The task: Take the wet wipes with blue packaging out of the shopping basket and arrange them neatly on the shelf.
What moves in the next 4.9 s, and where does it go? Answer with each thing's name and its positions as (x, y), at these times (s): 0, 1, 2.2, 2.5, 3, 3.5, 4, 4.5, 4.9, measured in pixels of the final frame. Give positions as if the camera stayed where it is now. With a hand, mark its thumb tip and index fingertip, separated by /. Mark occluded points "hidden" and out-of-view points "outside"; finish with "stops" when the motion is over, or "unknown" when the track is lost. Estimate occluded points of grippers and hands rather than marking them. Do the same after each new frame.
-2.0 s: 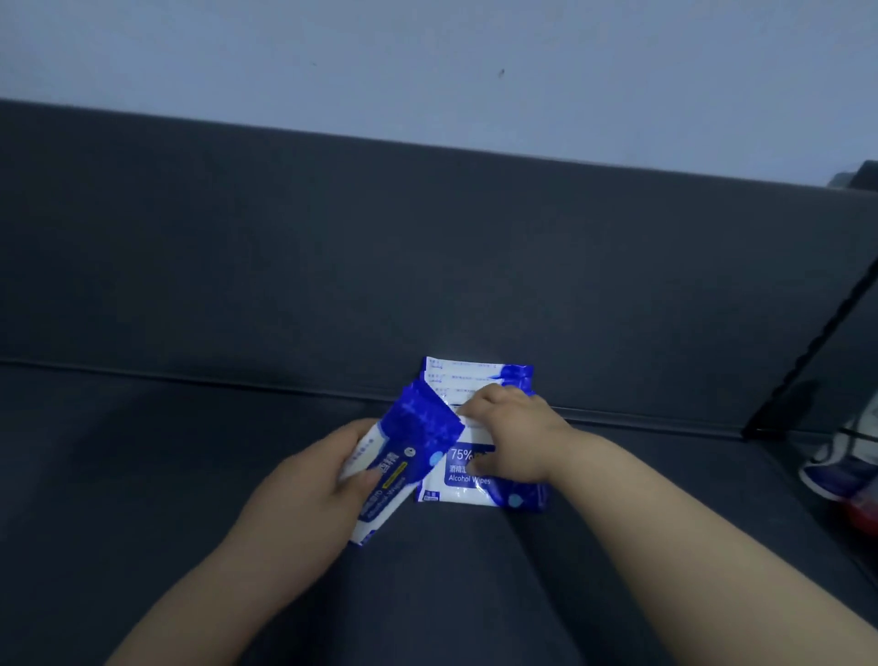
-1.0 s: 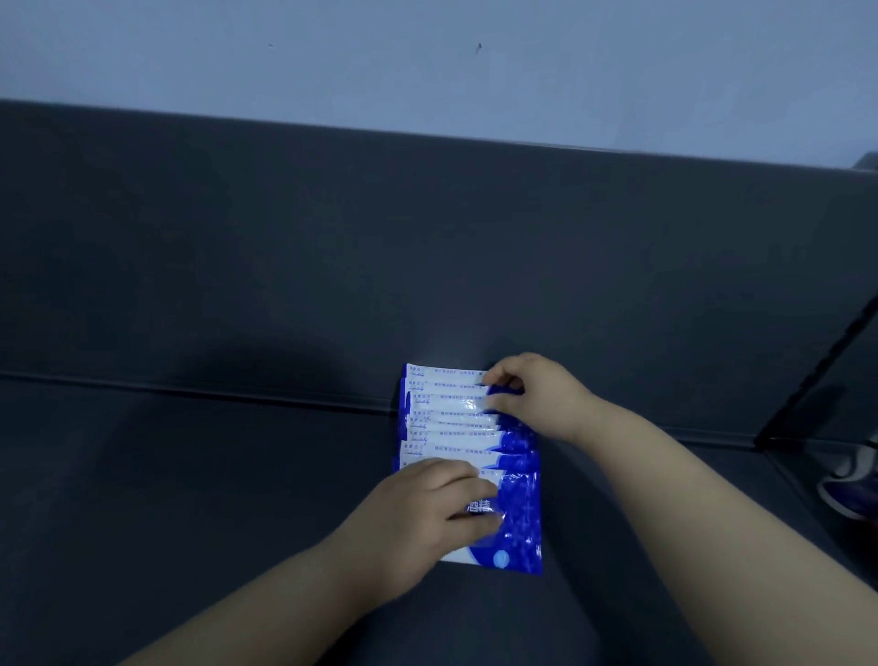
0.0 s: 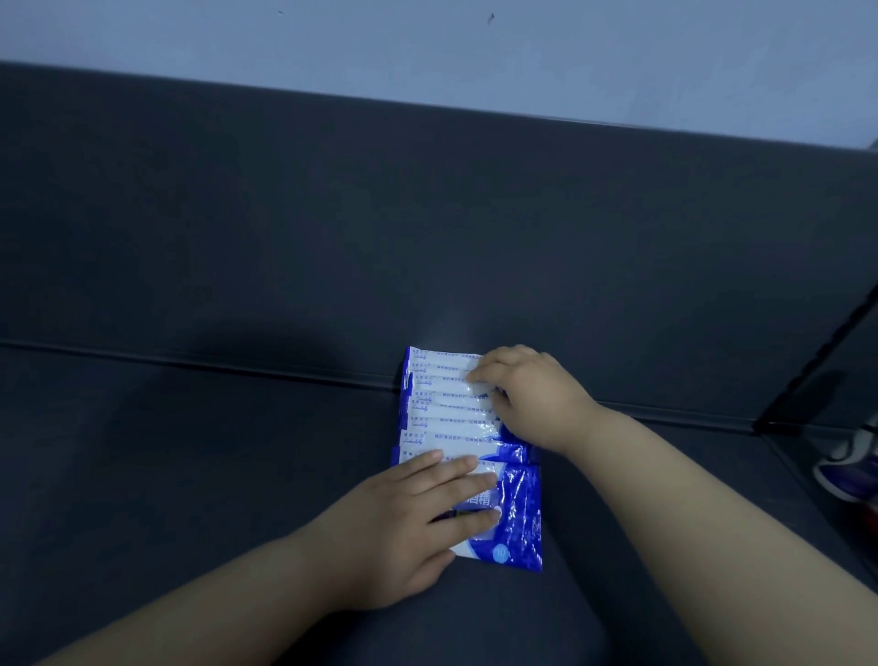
left hand: (451, 548)/(487, 515) (451, 531)/(492, 509) (450, 544)/(481, 521) (413, 552)/(459, 536) outside outside unknown
right hand: (488, 390)/(461, 369) (499, 412)/(496, 406) (515, 524)/(499, 490) (493, 574)/(476, 524) outside outside unknown

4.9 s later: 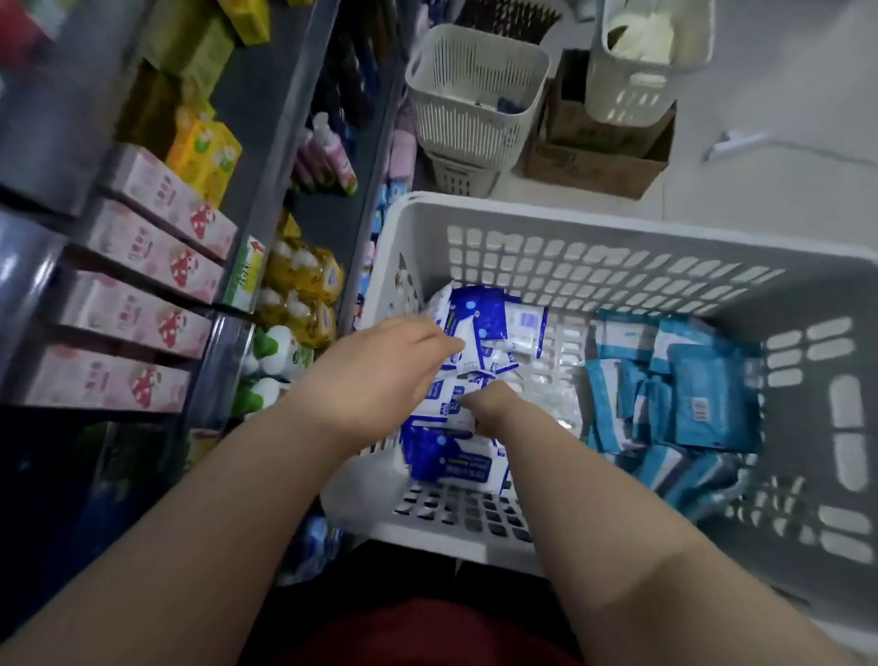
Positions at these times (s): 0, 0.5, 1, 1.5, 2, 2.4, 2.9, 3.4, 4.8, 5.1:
blue and white wet wipe packs: (446, 401) (438, 397) (544, 389) (562, 370) (514, 345) (472, 334) (461, 295) (490, 299) (544, 362) (571, 385)
blue and white wet wipe packs: hidden hidden hidden hidden (475, 434) (453, 426) (444, 423) (562, 423) (644, 396) (689, 395)
left hand: (439, 349)/(473, 315) (436, 349)/(470, 321) (506, 386)/(499, 370) (553, 361)/(559, 375) (513, 343)/(515, 325) (468, 330)/(470, 315) (458, 289)/(452, 270) (487, 300)/(488, 292) (537, 345)/(533, 330) (555, 365)/(560, 344)
right hand: (461, 404)/(474, 408) (440, 394)/(455, 395) (562, 429)/(565, 408) (635, 405)/(621, 379) (560, 428)/(557, 419) (480, 455)/(478, 432) (465, 414)/(462, 398) (578, 445)/(584, 447) (652, 372)/(633, 367) (704, 361)/(672, 355)

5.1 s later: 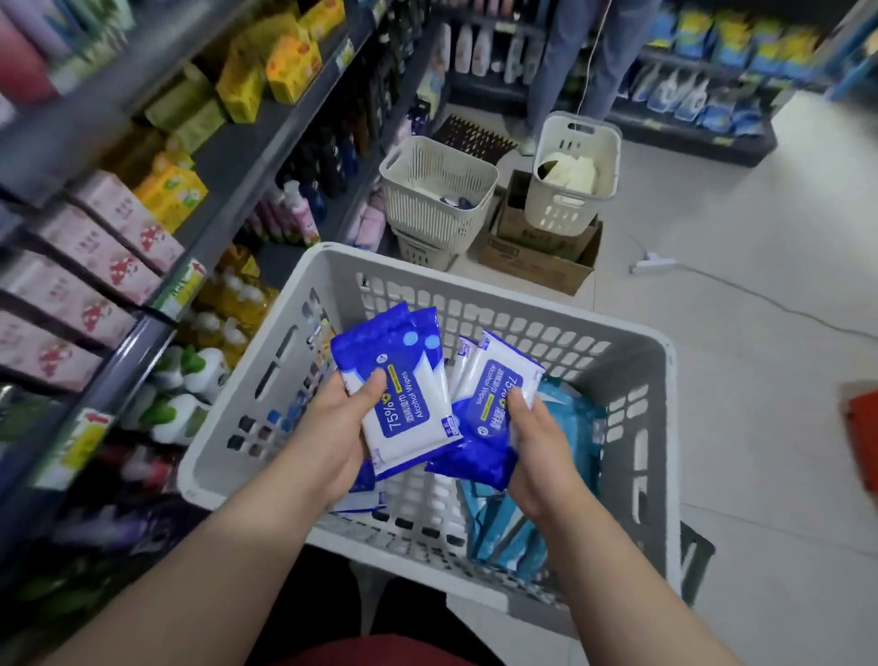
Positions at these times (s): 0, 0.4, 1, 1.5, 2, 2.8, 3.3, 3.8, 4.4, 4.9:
blue and white wet wipe packs: (398, 391) (188, 443) hidden hidden hidden outside outside outside outside outside
blue and white wet wipe packs: (486, 409) (337, 422) hidden hidden outside outside outside outside stops
left hand: (384, 372)/(396, 359) (170, 423)/(188, 389) unknown
right hand: (508, 389)/(488, 383) (356, 380)/(328, 388) unknown

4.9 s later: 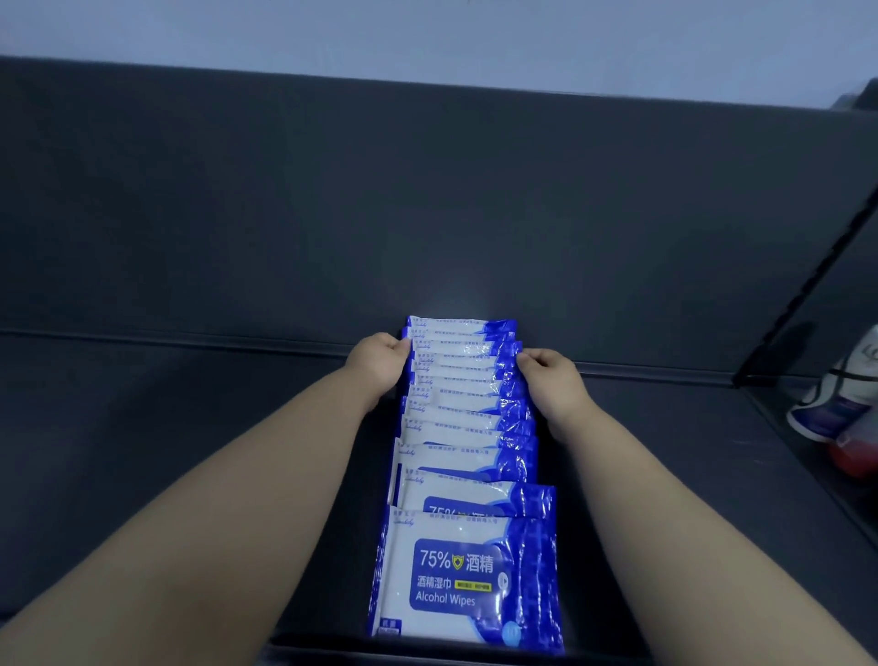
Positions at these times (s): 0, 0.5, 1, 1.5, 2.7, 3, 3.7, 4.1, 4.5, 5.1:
blue and white wet wipe packs: (466, 571) (466, 571) (466, 571) (466, 571) (468, 579) (469, 580) (463, 576) (453, 584) (429, 598) outside
left hand: (407, 335)/(404, 359) (409, 340)/(412, 357) (398, 354)/(402, 357) (400, 348)/(410, 357) (408, 479)/(392, 486) (410, 480)/(400, 481) (401, 490)/(373, 520) (408, 498)/(372, 528) (352, 550)/(339, 556) outside
right hand: (520, 354)/(508, 360) (520, 356)/(512, 362) (526, 361)/(516, 367) (515, 361)/(517, 367) (533, 486)/(534, 502) (529, 483)/(535, 481) (530, 491)/(540, 502) (484, 541)/(481, 495) (407, 606)/(423, 515) outside

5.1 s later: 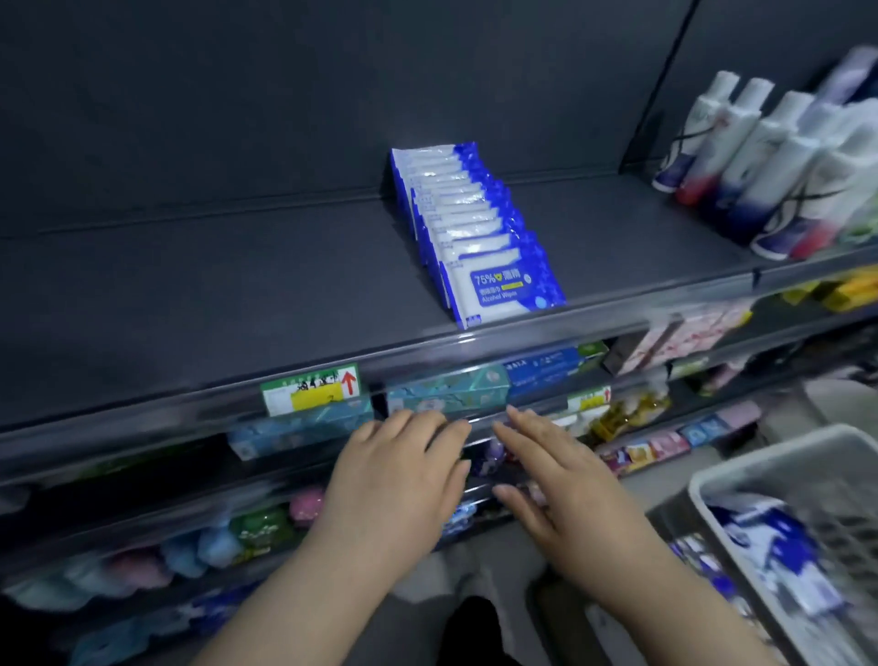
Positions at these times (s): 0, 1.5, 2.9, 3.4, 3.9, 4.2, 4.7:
blue and white wet wipe packs: hidden (851, 577) outside outside outside outside outside
blue and white wet wipe packs: hidden hidden (757, 589) (757, 589) (757, 589) (757, 589) (720, 589)
left hand: (462, 462)/(456, 438) outside (857, 573)/(825, 573) (841, 572)/(812, 566) (817, 566)/(812, 556) (778, 569)/(776, 565) (710, 567)/(717, 570)
right hand: (495, 485)/(492, 429) outside outside outside outside outside/(776, 659) (748, 665)/(752, 654)

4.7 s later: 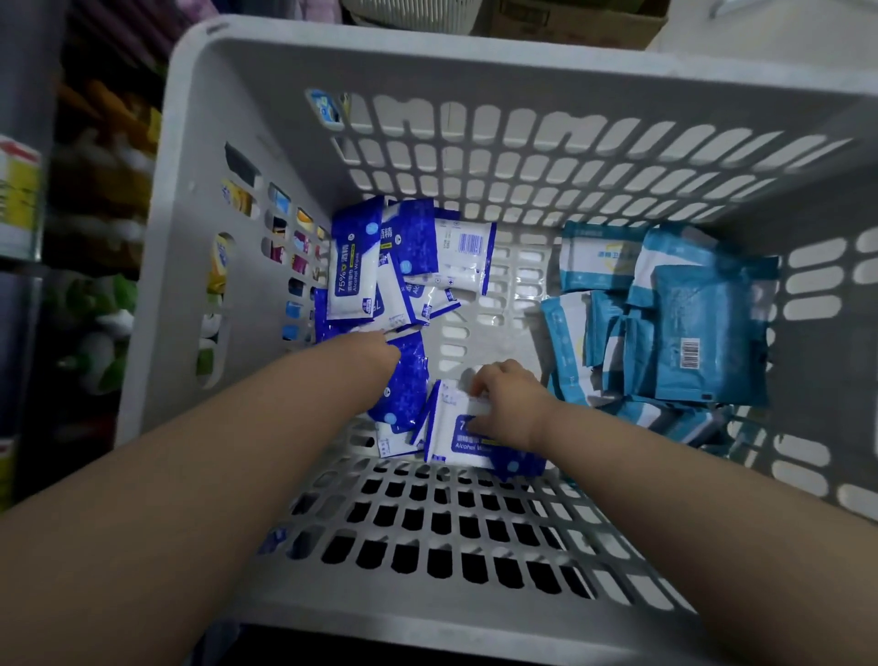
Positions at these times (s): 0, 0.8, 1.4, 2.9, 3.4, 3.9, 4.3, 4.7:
blue and white wet wipe packs: (480, 433) (556, 397) (591, 379) (592, 371) (586, 372) (620, 327) (635, 349) hidden
blue and white wet wipe packs: (398, 384) (406, 409) (429, 349) (396, 400) (400, 397) (486, 361) (437, 371) hidden
left hand: (369, 385)/(386, 353) (364, 400)/(392, 401) (435, 348)/(423, 326) (408, 357)/(434, 378) (421, 361)/(434, 377) (480, 390)/(464, 341) (439, 334)/(419, 339) unknown
right hand: (468, 424)/(469, 389) (546, 367)/(547, 360) (593, 348)/(585, 336) (592, 333)/(595, 332) (585, 332)/(588, 332) (632, 304)/(615, 287) (646, 298)/(612, 285) unknown

